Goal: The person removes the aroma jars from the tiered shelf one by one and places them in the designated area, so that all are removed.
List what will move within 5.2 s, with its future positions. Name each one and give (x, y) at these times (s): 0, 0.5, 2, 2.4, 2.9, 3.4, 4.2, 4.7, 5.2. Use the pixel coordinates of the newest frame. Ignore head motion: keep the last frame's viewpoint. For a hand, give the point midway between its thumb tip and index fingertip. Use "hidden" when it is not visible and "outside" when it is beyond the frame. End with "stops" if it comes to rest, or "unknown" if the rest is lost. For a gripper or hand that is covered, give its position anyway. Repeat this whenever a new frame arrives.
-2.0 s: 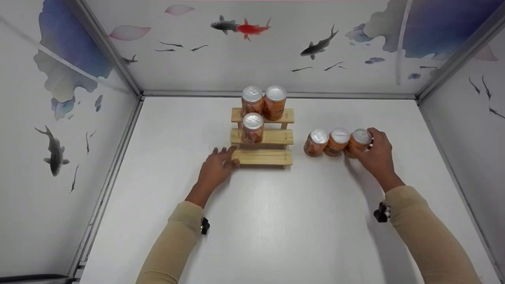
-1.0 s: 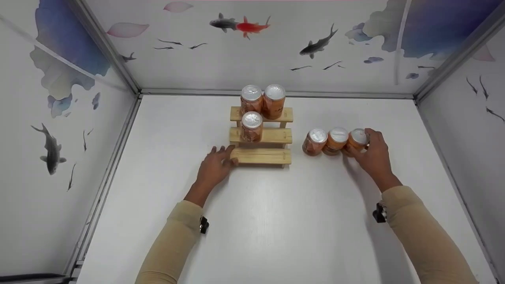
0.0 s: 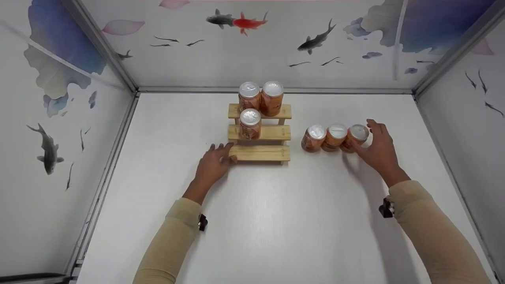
orange can with silver lid: (250, 124) (250, 124) (250, 124) (250, 124) (251, 123) (251, 123) (265, 125) (279, 128) (296, 131)
right hand: (361, 132) (343, 127) (265, 128) (259, 126) (255, 123) (255, 122) (267, 125) (282, 127) (300, 129)

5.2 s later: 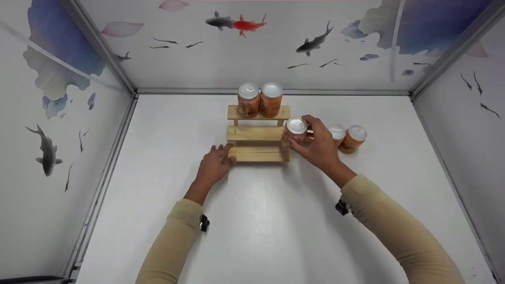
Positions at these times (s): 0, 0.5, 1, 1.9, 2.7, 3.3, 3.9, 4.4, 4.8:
orange can with silver lid: (295, 133) (305, 137) (307, 145) (313, 154) (314, 156) (313, 156) (308, 159) stops
right hand: (299, 131) (309, 136) (312, 144) (316, 154) (316, 155) (318, 151) (315, 133) (302, 121) (293, 114)

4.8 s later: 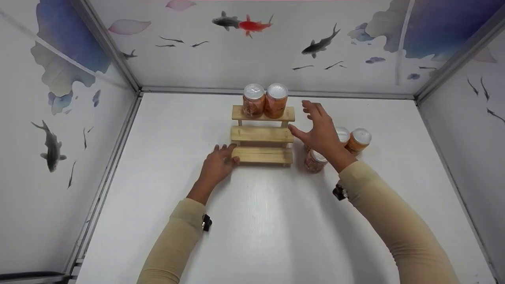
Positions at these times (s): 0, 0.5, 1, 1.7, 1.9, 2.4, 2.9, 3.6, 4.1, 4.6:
orange can with silver lid: (276, 101) (276, 101) (276, 101) (276, 99) (276, 99) (277, 99) (279, 100) (290, 109) (301, 115) (313, 119)
right hand: (298, 116) (289, 110) (284, 104) (280, 98) (280, 98) (280, 98) (283, 98) (293, 108) (304, 113) (316, 118)

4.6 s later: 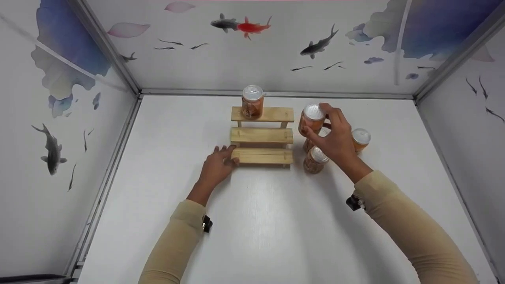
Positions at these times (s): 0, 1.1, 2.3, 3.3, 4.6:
orange can with silver lid: (312, 120) (334, 131) (346, 143) (344, 155) (339, 158)
right hand: (315, 118) (337, 129) (350, 141) (347, 153) (341, 156)

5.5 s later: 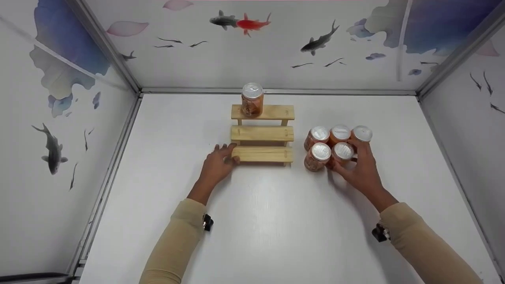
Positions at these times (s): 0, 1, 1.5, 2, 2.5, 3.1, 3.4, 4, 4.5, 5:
right hand: (343, 152) (326, 129) (297, 119) (280, 112) (272, 107) (261, 103) (259, 102) (256, 98) (257, 97) (265, 98)

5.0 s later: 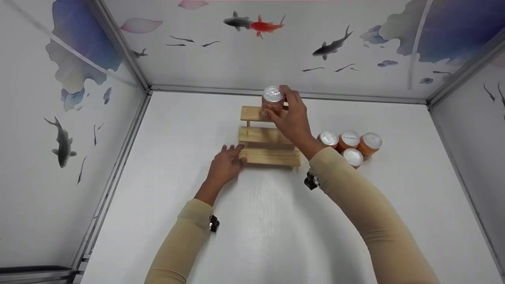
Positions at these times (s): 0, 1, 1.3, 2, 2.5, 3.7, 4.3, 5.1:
orange can with silver lid: (272, 102) (301, 108) (315, 113) (345, 128) (364, 137) (383, 150) (377, 160) (371, 165)
right hand: (276, 100) (304, 108) (318, 111) (349, 125) (369, 134) (387, 149) (379, 159) (371, 163)

